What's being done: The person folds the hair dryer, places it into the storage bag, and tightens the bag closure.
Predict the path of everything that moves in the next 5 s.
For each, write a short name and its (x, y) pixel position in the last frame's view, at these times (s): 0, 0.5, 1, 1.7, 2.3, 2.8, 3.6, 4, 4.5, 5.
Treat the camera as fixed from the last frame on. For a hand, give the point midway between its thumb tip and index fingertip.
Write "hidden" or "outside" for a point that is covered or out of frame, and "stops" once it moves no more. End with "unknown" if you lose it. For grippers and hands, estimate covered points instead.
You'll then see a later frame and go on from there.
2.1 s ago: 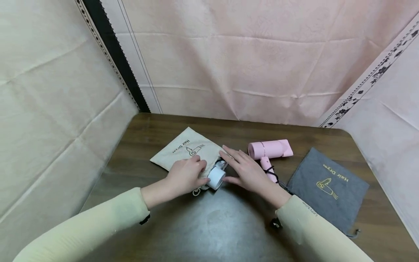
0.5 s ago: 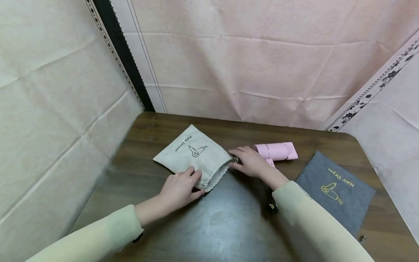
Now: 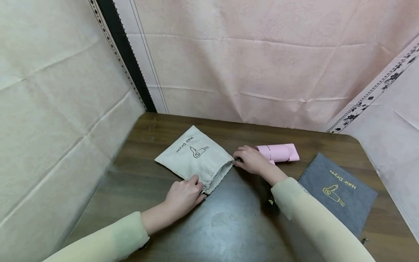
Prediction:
beige drawstring bag: (195, 156) (195, 157) (197, 153) (198, 150) (198, 152) (197, 150) (198, 142) stops
left hand: (200, 193) (195, 186) (183, 170) (155, 151) (141, 145) (138, 135) (158, 132) (168, 130) (187, 133) (204, 142)
right hand: (233, 162) (234, 162) (242, 153) (261, 154) (270, 175) (254, 171) (231, 153) (232, 150) (262, 160) (267, 175)

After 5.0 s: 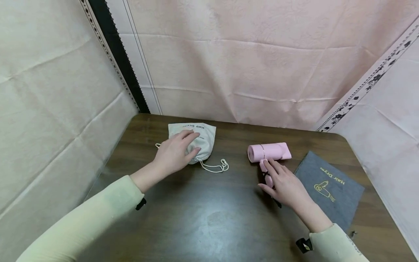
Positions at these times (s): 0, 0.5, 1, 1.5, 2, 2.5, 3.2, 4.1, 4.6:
pink hair dryer with black cord: (266, 156) (265, 156) (261, 155) (259, 156) (252, 159) (243, 168) (245, 173) (250, 175) (250, 181)
left hand: (199, 142) (205, 150) (206, 154) (206, 156) (205, 158) (206, 165) (216, 175) (237, 179) (243, 188)
right hand: (260, 173) (262, 178) (265, 177) (264, 177) (264, 177) (260, 181) (264, 179) (279, 179) (277, 177)

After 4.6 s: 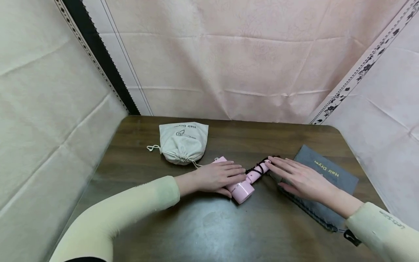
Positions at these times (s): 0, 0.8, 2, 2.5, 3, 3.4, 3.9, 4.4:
left hand: (237, 187) (238, 188) (237, 179) (233, 179) (233, 180) (234, 181) (237, 181) (240, 183)
right hand: (271, 175) (270, 171) (260, 141) (254, 141) (254, 141) (252, 140) (253, 141) (246, 142)

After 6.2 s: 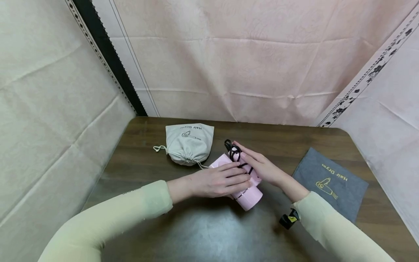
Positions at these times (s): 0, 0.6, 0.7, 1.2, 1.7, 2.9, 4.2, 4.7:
pink hair dryer with black cord: (242, 180) (238, 179) (238, 177) (237, 180) (235, 178) (233, 173) (240, 167) (242, 167)
dark gray drawstring bag: (329, 188) (329, 188) (329, 188) (329, 188) (325, 187) (313, 182) (307, 178) (308, 178)
left hand: (242, 187) (237, 186) (236, 186) (234, 189) (232, 185) (231, 184) (233, 176) (233, 175)
right hand: (236, 148) (268, 156) (274, 159) (290, 181) (303, 202) (302, 177) (296, 169) (295, 170)

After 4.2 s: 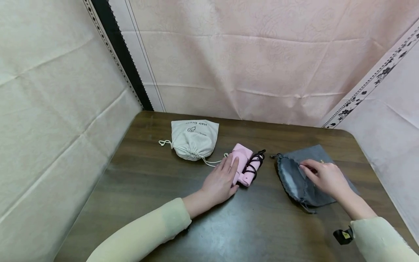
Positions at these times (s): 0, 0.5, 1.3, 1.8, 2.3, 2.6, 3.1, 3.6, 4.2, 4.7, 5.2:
pink hair dryer with black cord: (244, 164) (246, 164) (249, 164) (263, 173) (270, 180) (268, 174) (269, 172) (269, 171) (267, 170) (265, 171) (261, 171)
dark gray drawstring bag: (311, 177) (312, 177) (305, 172) (294, 167) (287, 162) (287, 161) (288, 163) (282, 162) (279, 161) (278, 164) (277, 165)
left hand: (236, 172) (237, 171) (237, 167) (250, 177) (256, 183) (255, 177) (258, 175) (262, 172) (261, 168) (261, 172) (253, 173)
right hand: (299, 168) (299, 169) (298, 159) (291, 154) (287, 158) (287, 161) (285, 163) (279, 161) (275, 158) (270, 160) (269, 160)

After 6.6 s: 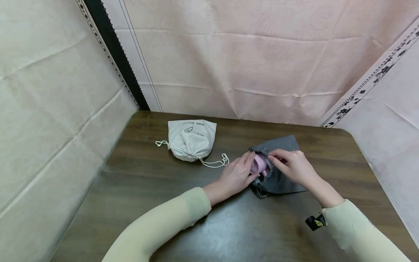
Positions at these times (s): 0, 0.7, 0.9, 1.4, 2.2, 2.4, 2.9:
pink hair dryer with black cord: (259, 165) (257, 165) (258, 165) (260, 167) (259, 174) (259, 174) hidden
left hand: (255, 164) (252, 157) (257, 157) (259, 160) (251, 163) (248, 162) (240, 164)
right hand: (268, 158) (268, 160) (268, 160) (265, 160) (270, 178) (274, 186) (275, 201)

